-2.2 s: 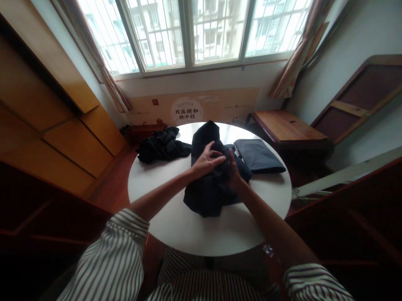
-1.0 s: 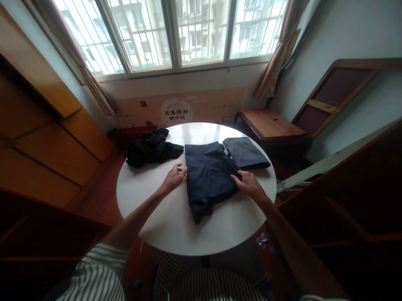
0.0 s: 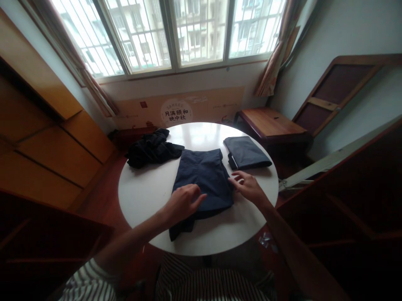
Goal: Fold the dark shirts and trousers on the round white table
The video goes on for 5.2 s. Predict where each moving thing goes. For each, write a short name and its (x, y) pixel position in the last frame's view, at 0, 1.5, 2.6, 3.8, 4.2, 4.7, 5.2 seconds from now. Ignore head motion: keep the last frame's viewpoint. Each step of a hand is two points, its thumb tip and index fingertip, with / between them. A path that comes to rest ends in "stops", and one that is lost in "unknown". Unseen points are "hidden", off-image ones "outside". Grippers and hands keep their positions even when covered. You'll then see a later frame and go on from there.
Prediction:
left hand: (205, 198)/(199, 196) (176, 216)/(181, 205) (225, 209)/(222, 208) (227, 209)/(226, 194) (231, 222)/(234, 200) (172, 184)/(188, 184) (183, 198)/(189, 197)
right hand: (229, 179)/(231, 177) (197, 146)/(197, 146) (213, 152)/(216, 151) (203, 159)/(203, 151) (202, 157)/(204, 151) (215, 210)/(205, 189) (221, 213)/(212, 193)

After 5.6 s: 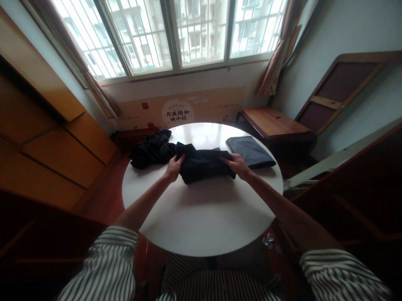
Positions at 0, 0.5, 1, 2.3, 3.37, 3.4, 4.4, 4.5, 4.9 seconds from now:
navy blue trousers: (205, 165) (207, 165) (207, 164) (212, 180) (211, 186) (211, 187) (210, 185) stops
left hand: (186, 153)/(186, 155) (192, 154)/(189, 158) (194, 156)/(191, 154) (201, 189)/(202, 185) (228, 164)/(227, 167) (229, 164)/(227, 167) (203, 181)/(200, 169) (202, 183)/(196, 170) (194, 188)/(187, 174)
right hand: (218, 157)/(219, 160) (219, 159)/(219, 159) (215, 161)/(217, 155) (226, 163)/(226, 160) (226, 170)/(222, 161) (227, 170)/(222, 162) (206, 168)/(208, 162) (210, 166)/(213, 161) (217, 167)/(223, 163)

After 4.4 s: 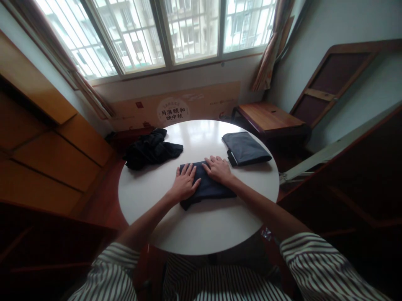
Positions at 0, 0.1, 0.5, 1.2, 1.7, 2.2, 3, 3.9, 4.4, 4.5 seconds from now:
navy blue trousers: (207, 182) (208, 182) (206, 180) (204, 183) (203, 181) (205, 177) (205, 175) (208, 178) (207, 197) (209, 196)
left hand: (200, 179)/(197, 167) (199, 181)/(193, 168) (191, 187)/(184, 172) (190, 178)/(192, 168) (185, 201)/(188, 195) (187, 201)/(185, 201) (178, 197)/(185, 195) (203, 187)/(210, 183) (191, 187)/(193, 177) (194, 182)/(195, 168)
right hand: (202, 165)/(204, 159) (206, 163)/(209, 159) (214, 164)/(219, 160) (205, 166)/(212, 159) (206, 166)/(212, 159) (192, 207)/(188, 178) (198, 195)/(189, 183) (214, 165)/(216, 157) (216, 184)/(222, 181) (211, 181)/(212, 174)

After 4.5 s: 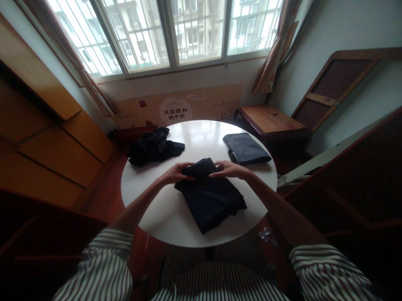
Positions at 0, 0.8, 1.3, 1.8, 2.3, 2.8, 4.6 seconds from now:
navy blue trousers: (209, 192) (216, 178) (249, 146) (240, 143) (245, 145) stops
black polo shirt: (158, 150) (158, 150) (158, 150) (158, 150) (158, 150) (156, 145) (193, 161)
left hand: (195, 179)/(197, 166) (200, 166)/(195, 160) (232, 132)/(232, 133) unknown
right hand: (212, 179)/(213, 172) (223, 160)/(222, 152) (248, 136)/(255, 128) (247, 152)/(248, 144) (216, 164)/(219, 170) (211, 169)/(216, 176) (216, 159)/(218, 167)

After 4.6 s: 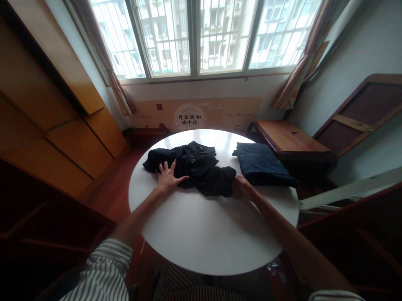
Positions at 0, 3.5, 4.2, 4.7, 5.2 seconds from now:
black polo shirt: (204, 172) (214, 142) (210, 198) (202, 220) (218, 222)
left hand: (184, 174)/(173, 161) (160, 123)/(164, 134) (199, 187)/(195, 182) (218, 175)/(217, 185) (227, 168)/(228, 167)
right hand: (229, 175)/(230, 182) (266, 132)/(270, 121) (234, 194)/(232, 180) (233, 215)/(224, 213) (262, 249)/(258, 258)

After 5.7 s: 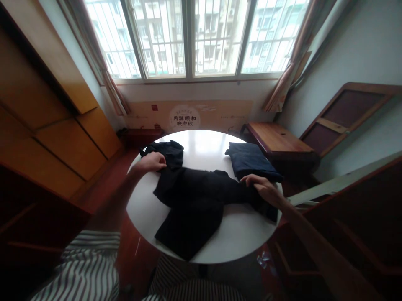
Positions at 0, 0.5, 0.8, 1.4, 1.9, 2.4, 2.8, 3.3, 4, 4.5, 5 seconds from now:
black polo shirt: (200, 199) (199, 201) (201, 197) (203, 209) (201, 212) (195, 201) (198, 155) (204, 168) (200, 178) (199, 173) (200, 170)
left hand: (172, 162)/(165, 162) (193, 181)/(190, 175) (192, 175)/(191, 175) (171, 208)/(175, 201) (174, 219)/(178, 210) (137, 179)/(140, 174) (167, 111)/(166, 111) (193, 199)/(199, 189) (161, 189)/(168, 189) (194, 210)/(200, 208) (163, 197)/(173, 196)
right hand: (254, 185)/(251, 186) (238, 189)/(235, 184) (249, 181)/(242, 176) (255, 205)/(251, 210) (248, 198)/(241, 196) unknown

